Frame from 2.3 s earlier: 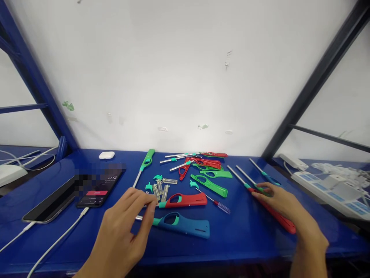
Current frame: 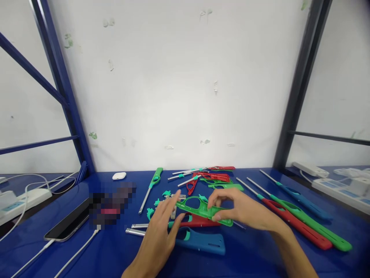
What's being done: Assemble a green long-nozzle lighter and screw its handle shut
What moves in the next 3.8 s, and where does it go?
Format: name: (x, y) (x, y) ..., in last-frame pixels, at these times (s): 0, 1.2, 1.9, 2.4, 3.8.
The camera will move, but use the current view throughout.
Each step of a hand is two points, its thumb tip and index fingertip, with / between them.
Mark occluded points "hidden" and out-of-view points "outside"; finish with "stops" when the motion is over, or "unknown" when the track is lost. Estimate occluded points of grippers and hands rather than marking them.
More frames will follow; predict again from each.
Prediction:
pair of red and blue lighters: (194, 233) (181, 233) (243, 181) (320, 206) (293, 201)
green handle shell half: (205, 211) (157, 175) (155, 174) (166, 179) (205, 232)
left hand: (180, 211)/(180, 192) (143, 190)/(141, 184) (140, 191)/(138, 185) (150, 193)/(147, 185) (186, 234)/(188, 225)
right hand: (211, 217)/(211, 210) (190, 245)/(186, 231) (241, 187)/(242, 179) (306, 197)/(311, 199) (217, 194)/(212, 189)

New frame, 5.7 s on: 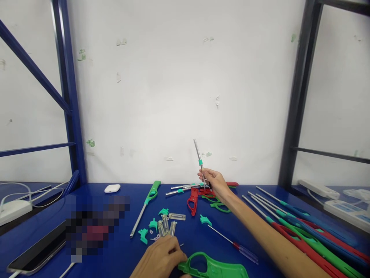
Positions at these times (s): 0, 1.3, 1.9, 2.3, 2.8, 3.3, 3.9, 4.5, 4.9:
metal nozzle with teal collar and wires: (201, 163) (184, 227) (187, 247) (182, 243) (183, 250) (184, 250) (183, 245) (182, 250) (180, 250)
left hand: (184, 276)/(186, 264) (166, 236)/(182, 218) (182, 251)/(190, 239) (178, 247)/(185, 241) (176, 252)/(184, 250) (175, 251)/(184, 252) (178, 252)/(190, 244) (183, 254)/(189, 253) (182, 254)/(187, 254)
right hand: (201, 169)/(199, 168) (190, 232)/(191, 239) (192, 254)/(191, 257) (194, 251)/(193, 254) (195, 259)/(195, 264) (198, 264)/(196, 263) (193, 250)/(197, 261) (192, 251)/(197, 267) (192, 246)/(197, 268)

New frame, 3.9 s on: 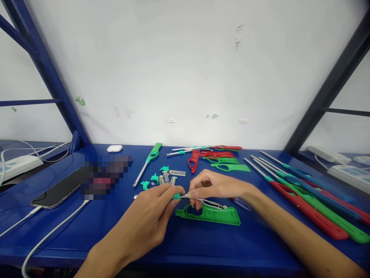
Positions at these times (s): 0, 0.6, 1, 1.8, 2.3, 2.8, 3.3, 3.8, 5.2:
metal nozzle with teal collar and wires: (179, 196) (178, 200) (176, 199) (175, 199) (176, 202) (172, 199) (169, 204) (170, 207) (171, 209)
green handle shell half: (223, 161) (223, 161) (223, 161) (223, 161) (223, 161) (223, 161) (223, 161) (213, 162) (216, 159)
left hand: (174, 200)/(186, 195) (179, 202)/(185, 201) (178, 202)/(183, 202) (177, 201)/(182, 201) (178, 204)/(183, 206) (173, 202)/(178, 202) (171, 206)/(173, 209) (171, 209)/(174, 210) (173, 208)/(175, 212)
right hand: (188, 200)/(192, 208) (187, 201)/(192, 212) (188, 197)/(192, 212) (190, 201)/(191, 211) (189, 204)/(191, 214) (186, 183)/(191, 200) (199, 172)/(200, 167) (207, 164)/(208, 159) (211, 162)/(211, 157)

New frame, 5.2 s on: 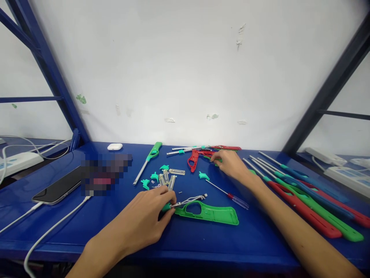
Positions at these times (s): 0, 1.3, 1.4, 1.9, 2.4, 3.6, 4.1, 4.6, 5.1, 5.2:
metal nozzle with teal collar and wires: (171, 206) (167, 190) (165, 188) (160, 180) (159, 182) (164, 226) (164, 227) stops
green handle shell half: (215, 158) (215, 153) (213, 154) (222, 141) (203, 228) (206, 219) (209, 219) stops
left hand: (172, 205)/(175, 209) (170, 191)/(172, 190) (167, 188)/(171, 186) (163, 183)/(166, 178) (165, 182)/(170, 178) (160, 233)/(177, 224) (161, 230)/(178, 225) (164, 231)/(176, 225) (165, 228)/(176, 229) (165, 230)/(175, 230)
right hand: (210, 162)/(211, 157) (212, 156)/(211, 151) (209, 157)/(209, 152) (220, 143)/(221, 143) (218, 241)/(207, 238) (211, 235)/(198, 228) stops

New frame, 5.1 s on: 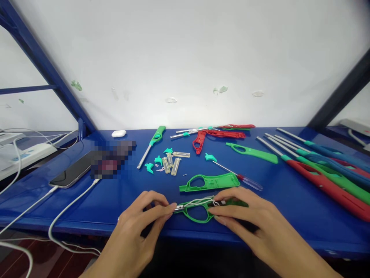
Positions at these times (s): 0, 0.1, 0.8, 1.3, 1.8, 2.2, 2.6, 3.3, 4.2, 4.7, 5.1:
metal nozzle with teal collar and wires: (167, 210) (166, 210) (168, 209) (168, 209) (167, 208) (162, 208) (163, 207) (165, 207) (163, 207) stops
teal plastic trigger: (168, 151) (168, 151) (168, 151) (168, 151) (168, 151) (168, 151) (171, 142) (193, 188) (205, 209) (206, 207) (209, 208)
left hand: (168, 210)/(179, 211) (168, 211)/(178, 211) (167, 210)/(175, 213) (167, 211)/(173, 215) (165, 210)/(176, 204) (160, 152)/(164, 149) (174, 141)/(173, 144) (194, 190)/(198, 188) (171, 217)/(207, 211) (174, 224)/(203, 216) (183, 222)/(205, 218)
right hand: (218, 217)/(204, 209) (218, 215)/(203, 208) (220, 212)/(211, 207) (222, 212)/(216, 212) (221, 212)/(214, 212) (223, 211)/(215, 210) (223, 212)/(213, 211) (222, 212)/(215, 214) stops

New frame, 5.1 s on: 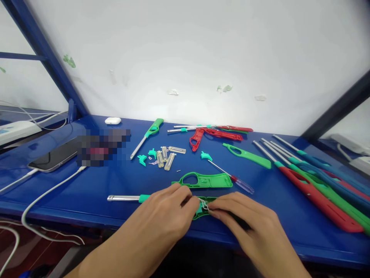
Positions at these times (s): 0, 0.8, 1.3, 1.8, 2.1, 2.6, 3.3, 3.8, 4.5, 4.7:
metal nozzle with teal collar and wires: (150, 199) (154, 194) (154, 193) (155, 193) (155, 192) (157, 191) (156, 190) (154, 191) stops
left hand: (172, 218)/(194, 216) (180, 198)/(202, 203) (178, 193)/(198, 198) (181, 194)/(199, 199) (181, 195)/(199, 200) (173, 191)/(198, 197) (172, 191)/(200, 196) (179, 193)/(200, 198) (194, 196)/(197, 200) (194, 197)/(197, 200)
right hand: (215, 211)/(208, 212) (214, 211)/(214, 214) (213, 210)/(212, 213) (215, 209)/(212, 213) (214, 209)/(213, 212) (215, 208)/(213, 211) (216, 206)/(212, 211) (214, 208)/(213, 211) (216, 206)/(216, 211) (216, 206)/(216, 211)

